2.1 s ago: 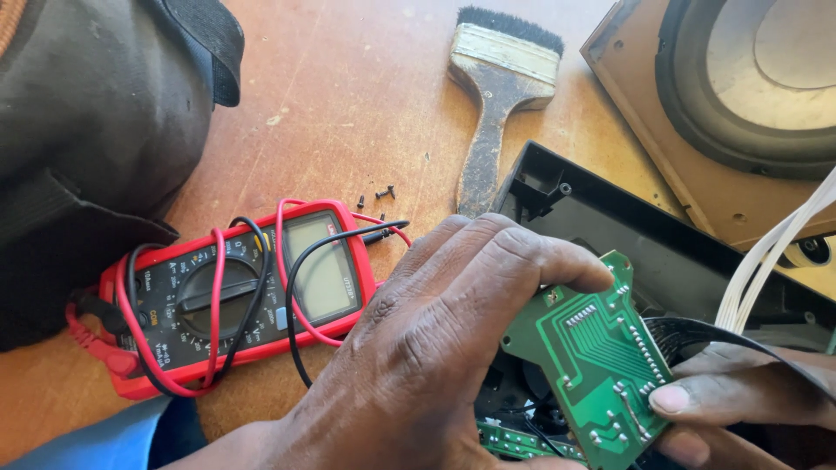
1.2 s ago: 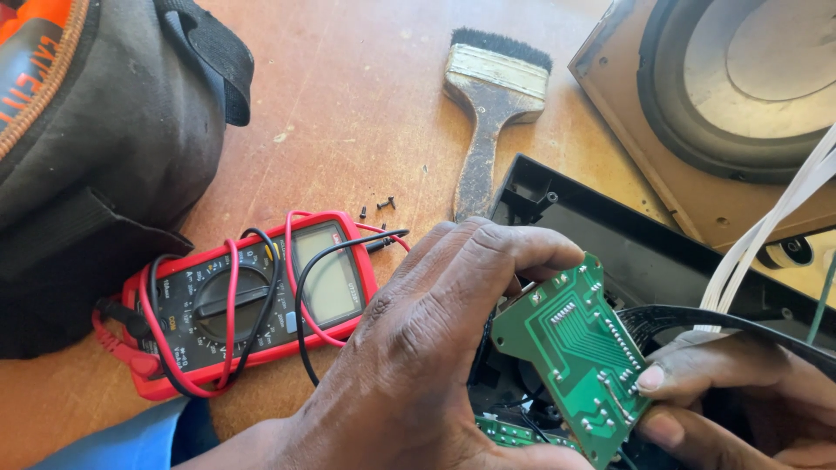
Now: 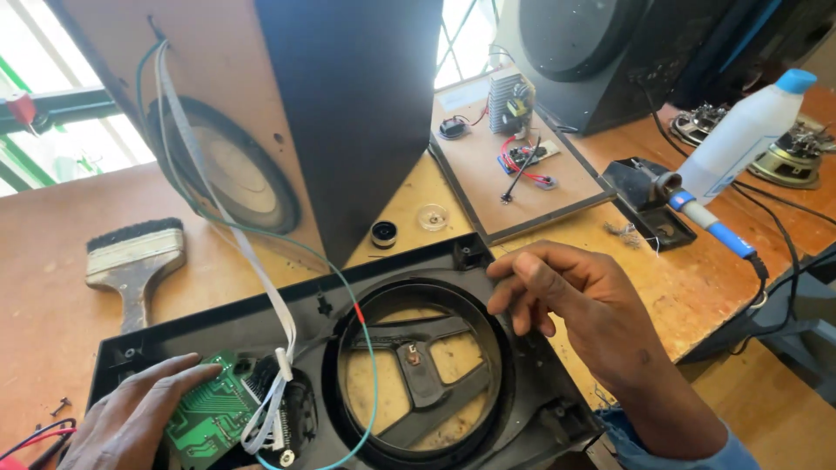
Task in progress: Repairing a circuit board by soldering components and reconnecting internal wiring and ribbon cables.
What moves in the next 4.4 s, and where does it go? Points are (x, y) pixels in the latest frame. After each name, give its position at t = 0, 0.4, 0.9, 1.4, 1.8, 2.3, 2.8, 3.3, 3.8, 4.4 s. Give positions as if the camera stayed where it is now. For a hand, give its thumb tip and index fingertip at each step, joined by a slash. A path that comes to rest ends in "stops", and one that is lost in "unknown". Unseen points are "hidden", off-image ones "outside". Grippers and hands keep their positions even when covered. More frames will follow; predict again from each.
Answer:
green circuit board with black ribbon cable: (212, 411) (201, 383) (211, 394) (211, 394) (211, 394) (211, 394) (234, 408) (229, 414) (235, 405) (177, 402)
blue-handled soldering iron: (699, 215) (699, 215) (699, 215) (723, 180) (742, 147) (598, 141) (469, 135) (284, 349) (292, 334) (299, 319)
left hand: outside/(228, 359) (238, 439)/(230, 332) (540, 418)/(539, 359) (698, 449)/(698, 330) (682, 347)/(665, 244) (707, 350)/(707, 359) outside/(218, 365) (250, 455)/(199, 388) (232, 468)/(215, 368) (179, 440)/(180, 369)
right hand: (520, 260)/(490, 280) (566, 245)/(533, 262) (783, 226)/(742, 226) (733, 166)/(709, 170) (704, 148)/(722, 141) unknown

